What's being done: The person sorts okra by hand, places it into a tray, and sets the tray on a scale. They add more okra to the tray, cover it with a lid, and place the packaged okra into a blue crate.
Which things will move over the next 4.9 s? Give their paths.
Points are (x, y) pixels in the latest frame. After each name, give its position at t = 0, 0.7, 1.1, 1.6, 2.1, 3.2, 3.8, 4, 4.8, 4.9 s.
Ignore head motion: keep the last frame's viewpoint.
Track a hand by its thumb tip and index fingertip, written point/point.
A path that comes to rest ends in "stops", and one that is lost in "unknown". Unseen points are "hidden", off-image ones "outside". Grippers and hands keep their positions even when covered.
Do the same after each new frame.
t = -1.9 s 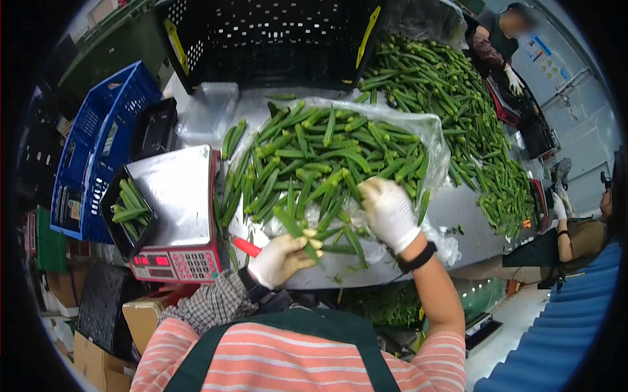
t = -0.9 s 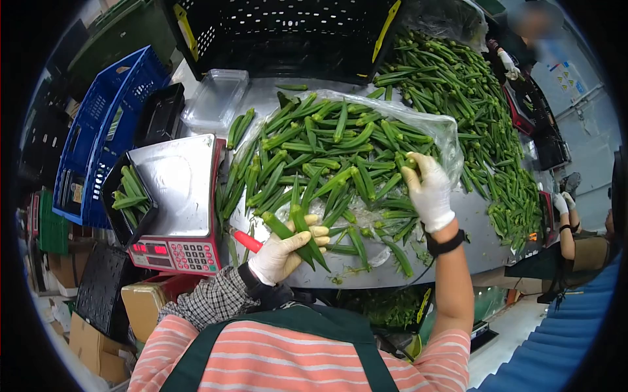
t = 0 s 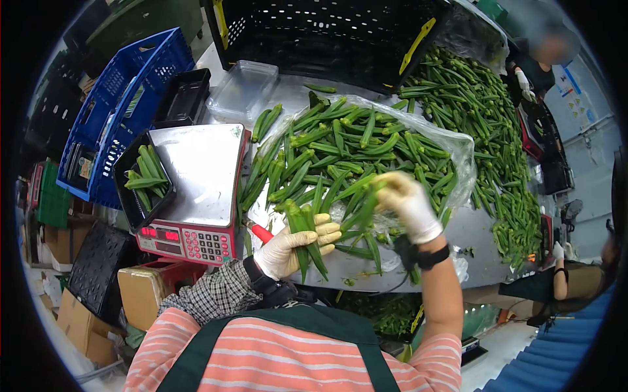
bunch of okra pods: (305, 238) (286, 232) (275, 233) (156, 225) (127, 202) (139, 195) stops
okra pod: hidden (395, 134) (328, 133) (330, 134) (125, 176) (119, 178) hidden hidden hidden hidden
okra pod: hidden hidden hidden hidden hidden hidden (146, 172) (146, 173) (201, 220) (274, 262)
left hand: (314, 234)/(327, 216) (286, 227)/(298, 213) (265, 232)/(282, 216) (127, 224)/(140, 207) (103, 201)/(111, 189) (92, 186)/(94, 166) (103, 196)/(100, 179) (102, 202)/(102, 188) stops
right hand: (378, 193)/(375, 182) (389, 143)/(395, 153) (323, 156)/(328, 145) (342, 148)/(346, 139) (133, 186)/(131, 169) (132, 216)/(140, 206) (157, 185)/(162, 180) (158, 200)/(159, 191) (231, 232)/(235, 224) (320, 282)/(321, 281)

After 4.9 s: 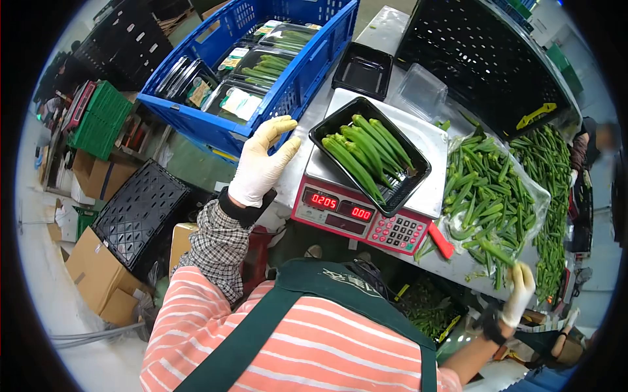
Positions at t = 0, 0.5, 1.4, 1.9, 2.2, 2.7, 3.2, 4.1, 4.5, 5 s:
clear plastic lid: (421, 91) (421, 91) (421, 91) (419, 92) (421, 92) (450, 77) (369, 148) (383, 146) (379, 155) (377, 151)
left hand: (297, 142)/(294, 127) (311, 148)/(312, 131) (267, 189)/(264, 175) (288, 199)/(278, 185) (293, 201)/(281, 188) (308, 151)/(300, 122) (319, 121)/(320, 112) (329, 127)/(327, 130) (333, 159)/(342, 124) (333, 139)/(338, 114)
right hand: (517, 266)/(513, 266) (494, 279)/(497, 275) (430, 114)/(430, 114) (425, 110)/(427, 110) (428, 109)/(431, 106) (510, 126)/(502, 136) (398, 199)/(439, 181) (409, 191)/(435, 178) (414, 202)/(436, 153) (416, 165)/(436, 143)

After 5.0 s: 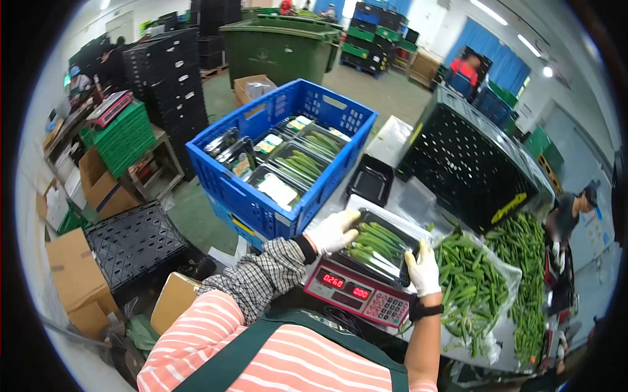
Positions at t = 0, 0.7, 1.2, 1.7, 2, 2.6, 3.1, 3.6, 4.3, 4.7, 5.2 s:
black plastic tray: (379, 248) (380, 247) (380, 253) (379, 251) (381, 252) (384, 251) (357, 102) (340, 107) (338, 128) stops
clear plastic lid: (380, 246) (381, 244) (381, 251) (379, 250) (381, 252) (383, 251) (354, 102) (340, 107) (338, 127) stops
left hand: (355, 234)/(359, 217) (361, 232)/(362, 209) (361, 212)/(358, 222) (342, 256)/(341, 261) (340, 258)/(340, 259) (338, 262)/(344, 264) (299, 98)/(311, 102) (318, 96)/(320, 99) (326, 110)/(314, 112) (339, 81)/(341, 77) (191, 135)/(200, 132)
right hand: (408, 256)/(423, 241) (409, 256)/(421, 237) (408, 251)/(418, 235) (416, 280)/(408, 280) (414, 283)/(408, 284) (420, 285)/(415, 282) (407, 238)/(397, 228) (423, 270)/(419, 268) (418, 264)/(416, 265) (375, 193)/(372, 189) (380, 192)/(379, 193)

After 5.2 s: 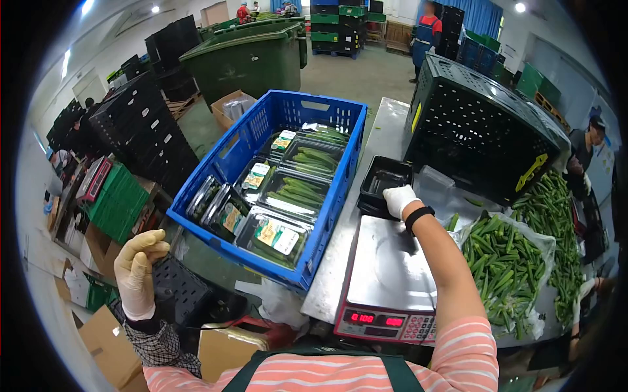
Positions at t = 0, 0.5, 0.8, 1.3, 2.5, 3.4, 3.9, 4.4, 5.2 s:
black plastic tray: (387, 180) (389, 276) stops
bunch of okra pods: hidden hidden hidden hidden (452, 338) (464, 328) (461, 329) (391, 281) (394, 291)
okra pod: hidden hidden hidden hidden hidden hidden (466, 280) (411, 256) (400, 261)
left hand: (140, 257)/(153, 236) (426, 370)/(429, 359) (467, 364)/(470, 361) (472, 353)/(472, 354) (471, 338)/(474, 338) (483, 324)/(482, 320) (486, 333)/(481, 321) (418, 287)/(413, 273) (477, 332)/(480, 330)
right hand: (392, 202)/(391, 202) (435, 298)/(427, 295) (497, 308)/(496, 297) (505, 286)/(502, 279) (512, 303)/(511, 297) (509, 288)/(510, 284) (474, 280)/(474, 273) (446, 280)/(437, 278) (504, 283)/(504, 280)

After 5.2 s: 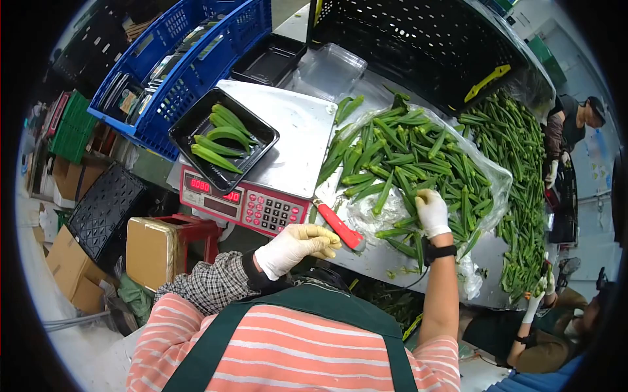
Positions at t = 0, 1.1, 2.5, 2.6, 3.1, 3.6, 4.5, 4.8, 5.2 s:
bunch of okra pods: hidden (341, 238) (344, 222) (347, 220) (338, 223) (331, 235) (257, 203) (211, 142) (215, 148)
long okra pod: hidden hidden (403, 174) (405, 178) (433, 244) hidden hidden hidden hidden
okra pod: hidden hidden hidden hidden hidden hidden hidden (364, 156) (278, 127)
left hand: (326, 239)/(337, 240) (349, 216)/(365, 222) (346, 209)/(360, 203) (350, 207)/(363, 201) (342, 211)/(352, 202) (338, 228)/(347, 217) (245, 201)/(256, 174) (179, 142)/(189, 134) (129, 180)/(146, 162)
right hand: (418, 198)/(419, 194) (387, 207)/(389, 195) (413, 182)/(398, 183) (415, 187)/(399, 188) (435, 253)/(428, 253) (384, 166)/(388, 162) (344, 154)/(361, 159) (374, 137)/(375, 148) (282, 115)/(286, 123)

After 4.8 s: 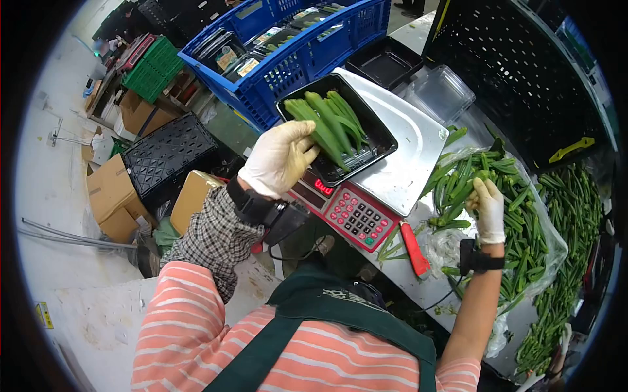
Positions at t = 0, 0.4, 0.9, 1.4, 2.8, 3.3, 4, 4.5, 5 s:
okra pod: (465, 192) (414, 142) (327, 119) (324, 121) hidden hidden hidden hidden hidden
small bunch of okra pods: hidden hidden hidden hidden (472, 300) (452, 277) (433, 286) (437, 294) (441, 285)
left hand: (301, 118)/(311, 113) (228, 137)/(251, 124) (262, 178)/(277, 177) (309, 217)/(322, 221) (470, 293)/(474, 295) (451, 271)/(455, 270) (443, 275)/(449, 274) (447, 282)/(453, 286) (450, 281)/(453, 273)
right hand: (478, 177)/(476, 188) (423, 132)/(420, 139) (380, 110)/(388, 113) (354, 137)/(358, 139) (468, 316)/(474, 309) (471, 300)/(478, 288) (489, 295)/(489, 290) (494, 302)/(497, 300) (472, 301)/(477, 292)

